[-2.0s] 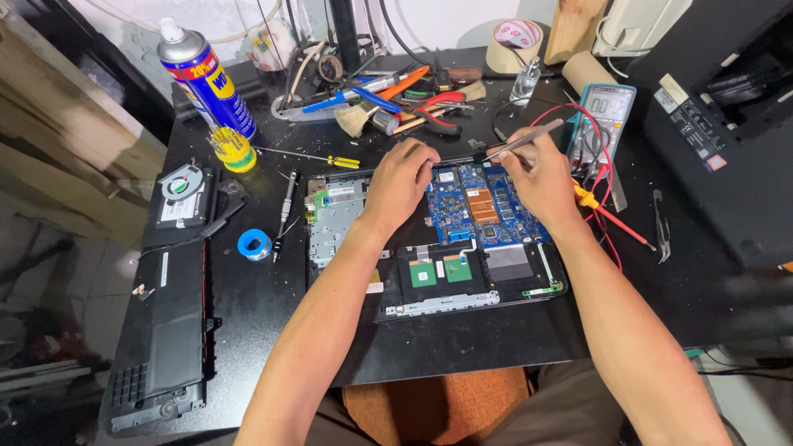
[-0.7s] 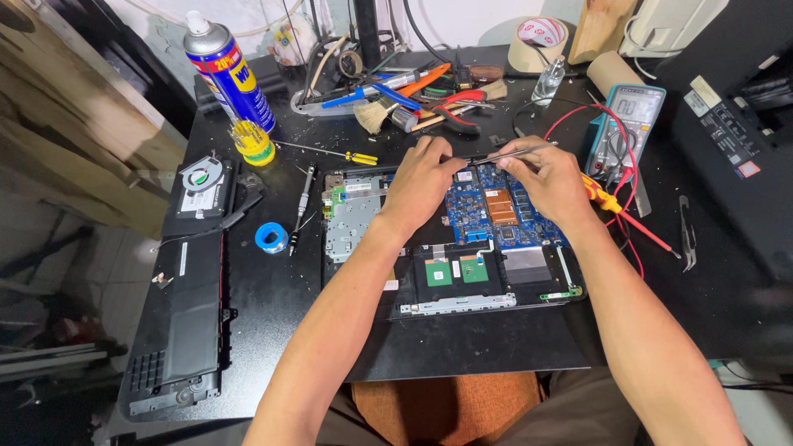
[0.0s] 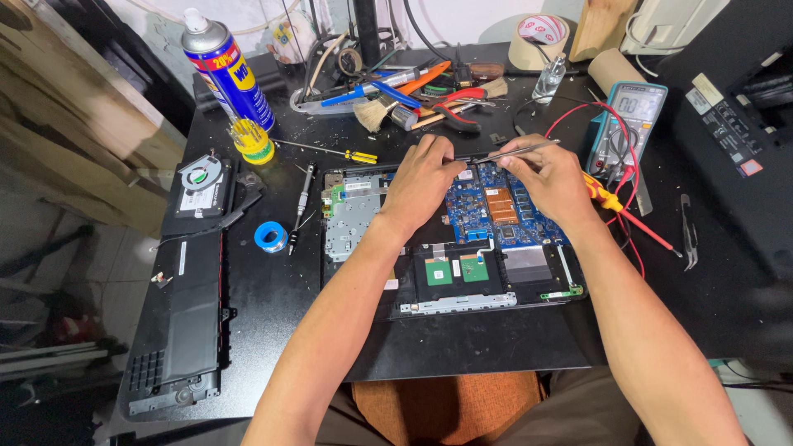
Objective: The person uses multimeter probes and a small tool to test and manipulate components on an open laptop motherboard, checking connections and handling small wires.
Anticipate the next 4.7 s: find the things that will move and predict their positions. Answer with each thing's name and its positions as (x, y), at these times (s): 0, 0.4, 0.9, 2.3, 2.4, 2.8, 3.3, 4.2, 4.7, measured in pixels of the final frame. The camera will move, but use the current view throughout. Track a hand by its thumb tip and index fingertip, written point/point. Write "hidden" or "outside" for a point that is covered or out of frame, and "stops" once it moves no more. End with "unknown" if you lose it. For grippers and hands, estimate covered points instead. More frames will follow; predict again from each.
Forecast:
straight silver tweezers: (514, 151) (514, 152) (510, 154) (512, 152) (522, 146) (545, 127) (502, 137) stops
right hand: (503, 161)/(503, 155) (502, 161)/(501, 154) (500, 162)/(497, 156) (501, 155)/(495, 155) (514, 147)/(507, 147) (537, 129)/(532, 128) (488, 146)/(492, 139) (479, 151)/(481, 142) (482, 148)/(484, 144)

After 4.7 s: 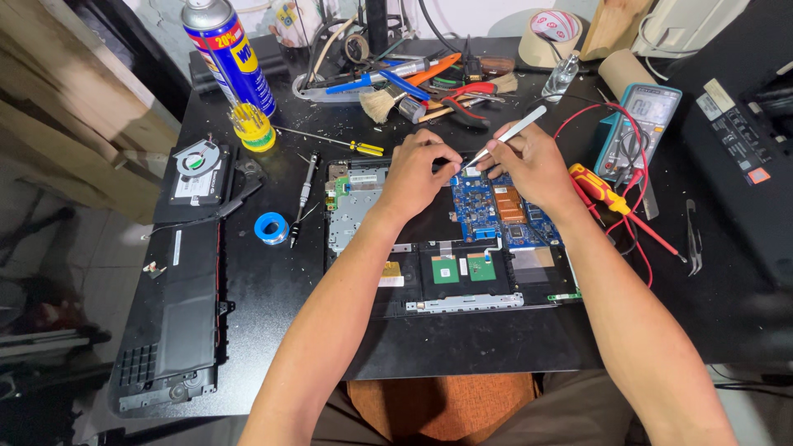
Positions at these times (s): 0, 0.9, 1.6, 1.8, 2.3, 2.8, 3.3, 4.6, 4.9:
right hand: (490, 144)/(493, 139) (494, 146)/(497, 137) (494, 156)/(494, 145) (490, 161)/(490, 151) (492, 156)/(494, 146) (495, 154)/(495, 144) (496, 152)/(496, 144) stops

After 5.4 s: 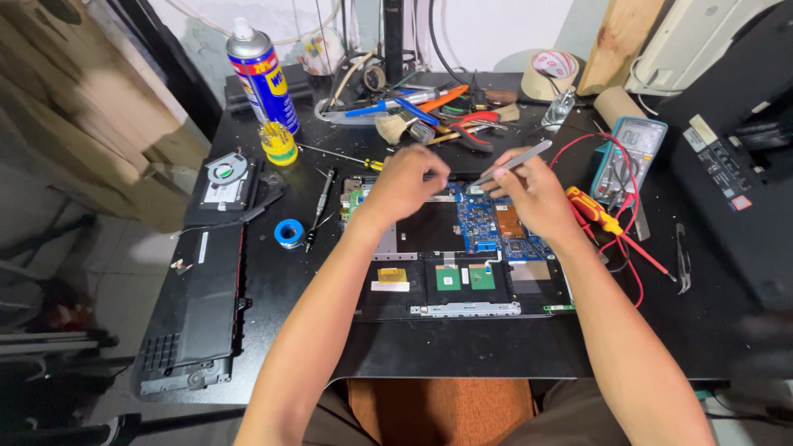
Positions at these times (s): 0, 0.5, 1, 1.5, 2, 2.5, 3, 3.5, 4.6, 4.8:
straight silver tweezers: (513, 162) (496, 175) (503, 168) (493, 167) (489, 166) (481, 176) (488, 175) (517, 162) (504, 155) (495, 157)
flat white ribbon cable with blue tip: (437, 198) (421, 196) (418, 165) (419, 161) (421, 164) (423, 169) (417, 184) (434, 185) (389, 191) (389, 191)
left hand: (442, 183)/(443, 177) (405, 200)/(407, 190) (400, 180)/(398, 175) (396, 176)/(398, 171) (398, 177)/(402, 171) (401, 180)/(406, 171) (404, 201)/(412, 186) (422, 212)/(428, 202) (452, 221)/(457, 202) (452, 221)/(457, 201)
right hand: (500, 171)/(498, 163) (479, 181)/(469, 180) (494, 170)/(504, 162) (484, 171)/(492, 161) (482, 170)/(490, 162) (478, 179)/(479, 173) (483, 178)/(488, 173) (512, 162)/(507, 161) (492, 168)/(494, 151) (484, 171)/(485, 155)

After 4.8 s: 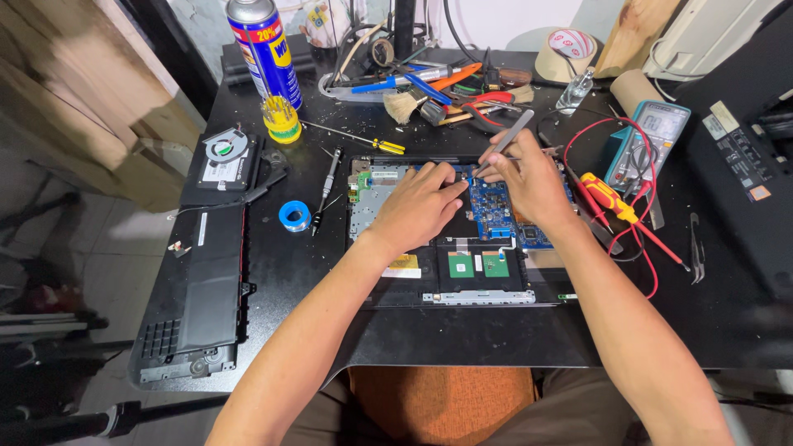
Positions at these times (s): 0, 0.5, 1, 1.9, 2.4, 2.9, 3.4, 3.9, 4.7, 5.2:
straight silver tweezers: (504, 141) (460, 153) (510, 134) (503, 140) (503, 141) (505, 141) (504, 142) (503, 143) (510, 139) (517, 142)
right hand: (492, 156)/(494, 139) (464, 168)/(472, 159) (501, 148)/(498, 133) (493, 155)/(495, 145) (493, 155)/(495, 145) (495, 155)/(496, 145) (493, 156)/(496, 147) (492, 157)/(496, 147) (499, 153)/(502, 141) (504, 155)/(509, 143)

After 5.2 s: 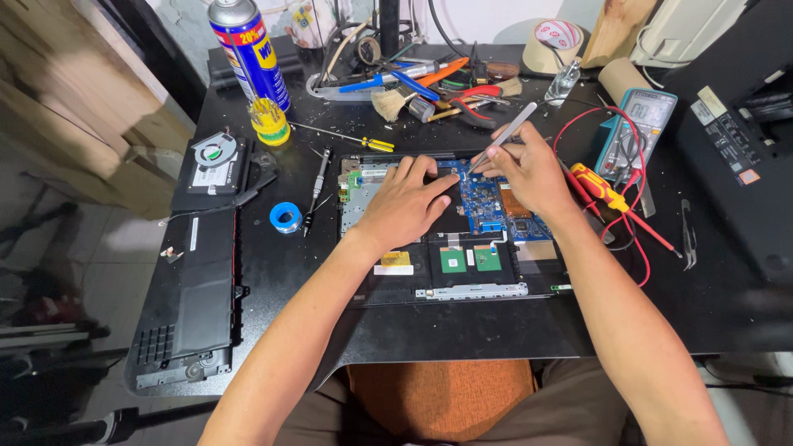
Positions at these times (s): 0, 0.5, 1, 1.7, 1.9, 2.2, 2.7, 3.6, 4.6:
straight silver tweezers: (504, 135) (505, 137) (505, 137) (506, 143) (514, 149) (535, 170) (551, 187) (553, 212) (552, 210)
left hand: (447, 203)/(455, 179) (446, 203)/(454, 180) (446, 204)/(454, 180) (445, 207)/(447, 191) (449, 225)/(453, 211) (457, 234)/(464, 220) (477, 249)/(489, 224) (478, 269)/(490, 254) (483, 267)/(493, 235)
right hand: (491, 149)/(496, 136) (489, 154)/(497, 139) (489, 153)/(497, 140) (490, 161)/(499, 143) (500, 167)/(505, 147) (519, 192)/(523, 173) (533, 202)/(540, 182) (526, 226)/(540, 213) (528, 219)/(547, 205)

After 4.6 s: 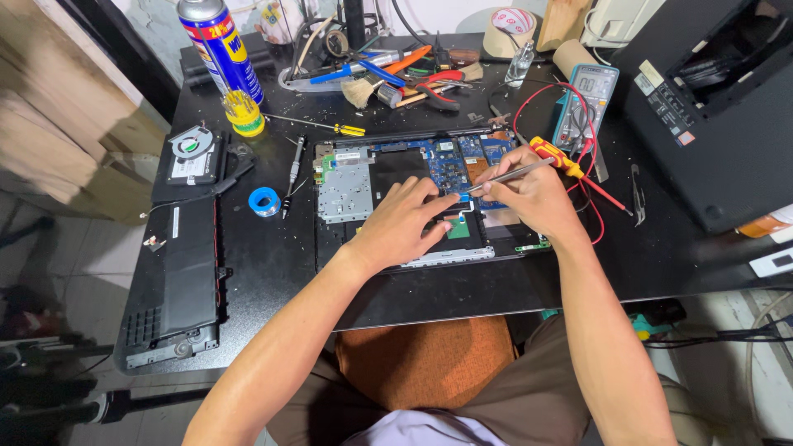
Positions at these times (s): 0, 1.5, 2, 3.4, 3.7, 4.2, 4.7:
right hand: (490, 185)/(505, 171) (490, 190)/(502, 176) (489, 188)/(501, 175) (489, 189)/(498, 181) (488, 184)/(495, 174) stops

